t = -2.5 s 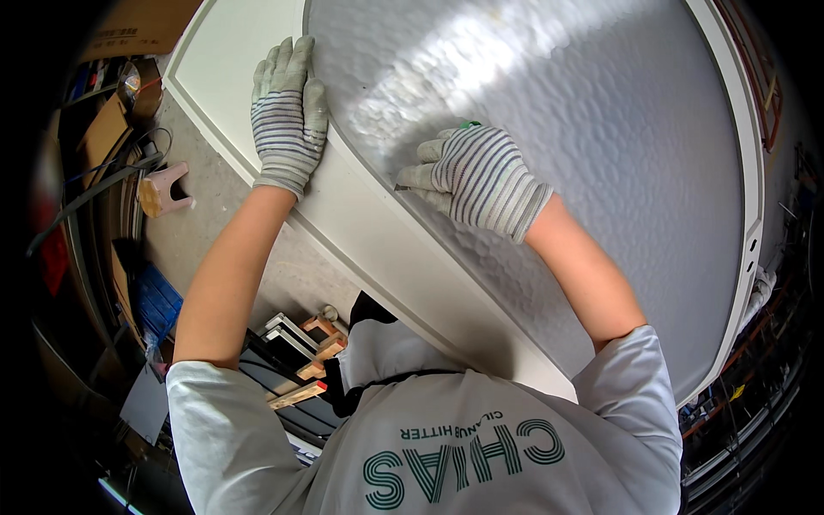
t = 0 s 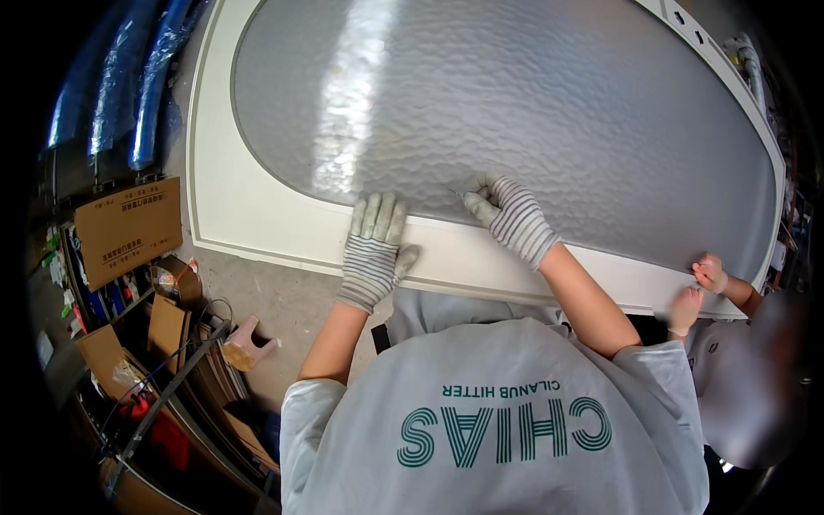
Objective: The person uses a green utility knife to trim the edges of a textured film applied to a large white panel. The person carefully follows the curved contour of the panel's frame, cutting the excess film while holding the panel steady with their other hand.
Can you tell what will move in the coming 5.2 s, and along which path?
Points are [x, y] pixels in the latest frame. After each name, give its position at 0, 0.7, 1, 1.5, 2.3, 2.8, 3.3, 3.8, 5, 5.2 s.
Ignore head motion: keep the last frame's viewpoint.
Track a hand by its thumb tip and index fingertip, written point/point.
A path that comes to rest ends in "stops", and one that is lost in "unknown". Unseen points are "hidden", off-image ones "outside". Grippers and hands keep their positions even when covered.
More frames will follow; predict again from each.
green utility knife: [479, 191] [375, 199] [374, 193] [390, 176] [406, 188] [387, 174] [369, 172] [383, 176] [394, 185] [403, 181]
left hand: [410, 244]/[397, 202] [427, 270]/[422, 251] [434, 261]/[429, 235] [437, 263]/[431, 234] [437, 266]/[436, 243] [433, 263]/[431, 237] [434, 266]/[435, 241] [437, 268]/[435, 241] [440, 268]/[438, 252] [439, 269]/[437, 249]
right hand: [466, 198]/[470, 197] [380, 212]/[380, 208] [381, 205]/[378, 203] [391, 198]/[381, 202] [405, 211]/[400, 207] [398, 201]/[392, 203] [384, 194]/[368, 199] [388, 200]/[379, 201] [391, 208]/[386, 202] [394, 205]/[392, 196]

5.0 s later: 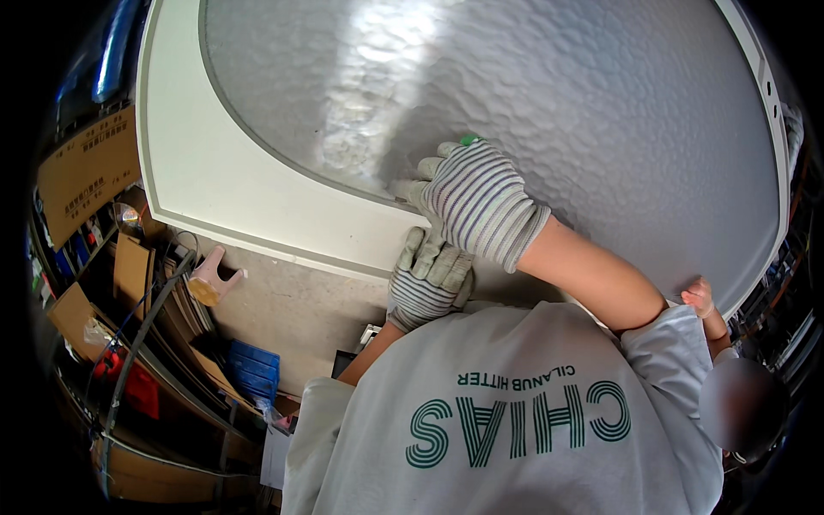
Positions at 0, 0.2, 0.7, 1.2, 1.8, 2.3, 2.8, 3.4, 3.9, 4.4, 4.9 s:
green utility knife: [433, 170] [448, 169] [458, 188] [447, 188] [445, 188] [458, 189] [463, 154] [450, 200] [447, 166] [448, 176] [448, 180]
left hand: [465, 269]/[466, 251] [463, 270]/[466, 248] [465, 274]/[467, 251] [464, 271]/[463, 262] [466, 271]/[465, 257] [466, 271]/[464, 257] [337, 201]/[332, 162] [383, 219]/[371, 201] [365, 285]/[370, 263] [463, 264]/[465, 246] [461, 267]/[463, 253]
right hand: [427, 204]/[417, 188] [434, 202]/[428, 184] [429, 208]/[448, 203] [421, 209]/[441, 202] [420, 206]/[440, 203] [421, 205]/[446, 204] [453, 170]/[465, 167] [437, 224]/[437, 207] [442, 199]/[426, 183] [445, 208]/[431, 193] [443, 213]/[431, 198]

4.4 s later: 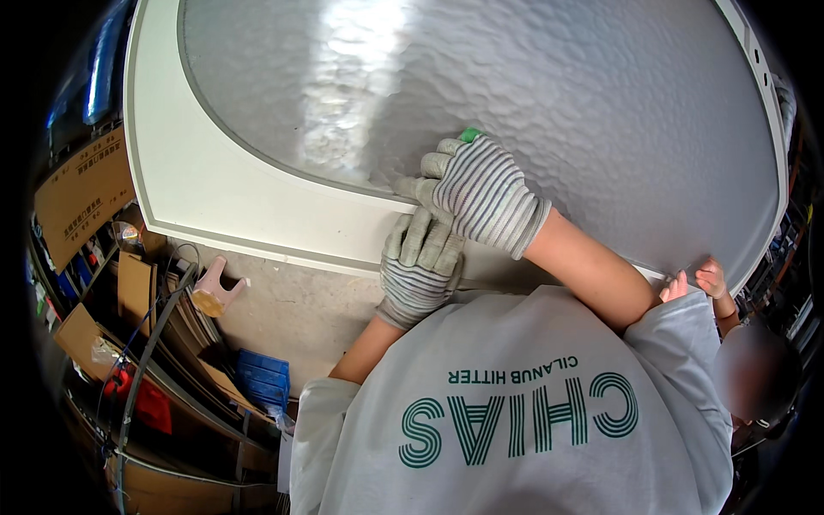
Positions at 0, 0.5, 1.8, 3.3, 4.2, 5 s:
green utility knife: [433, 162] [432, 166] [427, 163] [411, 148] [426, 151] [436, 155]
right hand: [431, 195]/[417, 181] [430, 200]/[417, 187] [430, 198]/[416, 185] [424, 180]/[411, 182] [438, 180]/[423, 182] [449, 188]/[438, 185]

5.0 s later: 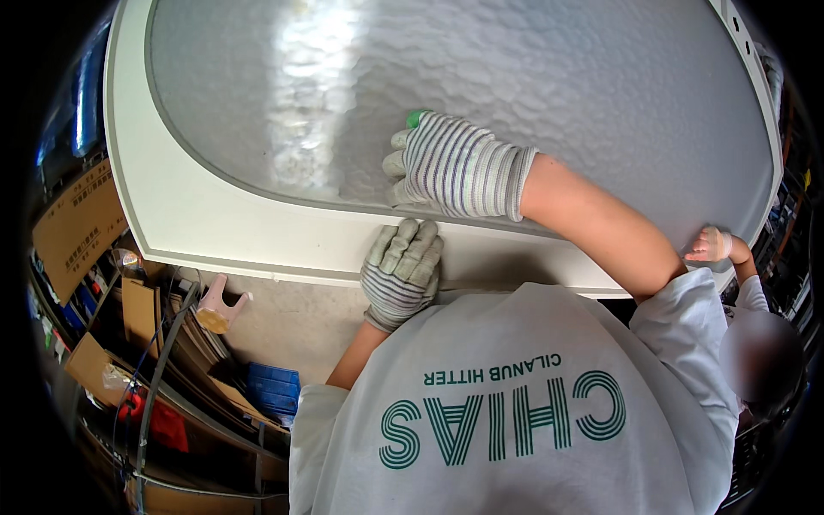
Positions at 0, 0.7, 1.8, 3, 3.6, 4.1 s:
green utility knife: [403, 161] [418, 173] [427, 183] [429, 172] [431, 167] [475, 193]
left hand: [429, 260]/[437, 238] [429, 257]/[436, 240] [429, 256]/[436, 241] [428, 256]/[435, 239] [434, 259]/[442, 243] [448, 262]/[450, 246]
right hand: [418, 193]/[408, 190] [425, 209]/[415, 199] [427, 218]/[403, 199] [424, 204]/[401, 192] [441, 199]/[427, 199] [444, 212]/[465, 203]

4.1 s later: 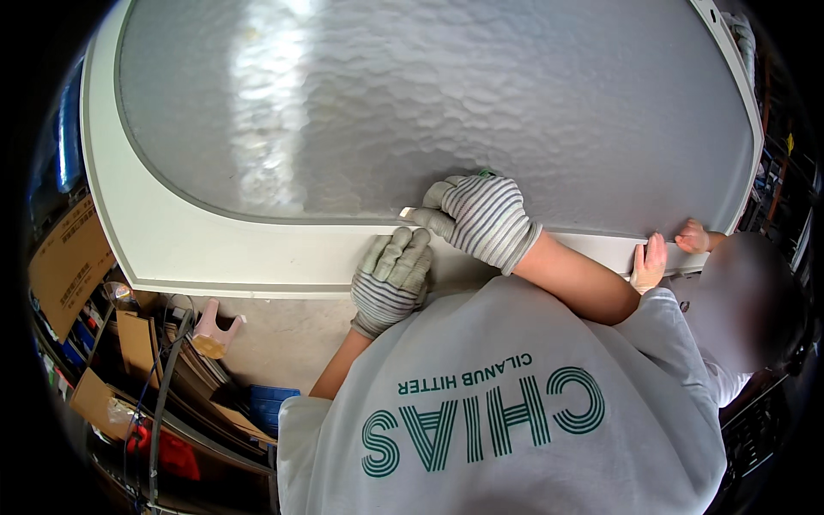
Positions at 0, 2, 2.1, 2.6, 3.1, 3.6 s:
green utility knife: [442, 194] [449, 184] [453, 181] [424, 180] [449, 179] [447, 196]
right hand: [411, 216]/[433, 206] [419, 209]/[443, 200] [426, 208]/[450, 200] [407, 210]/[427, 197] [428, 208]/[449, 197] [442, 234]/[434, 222]

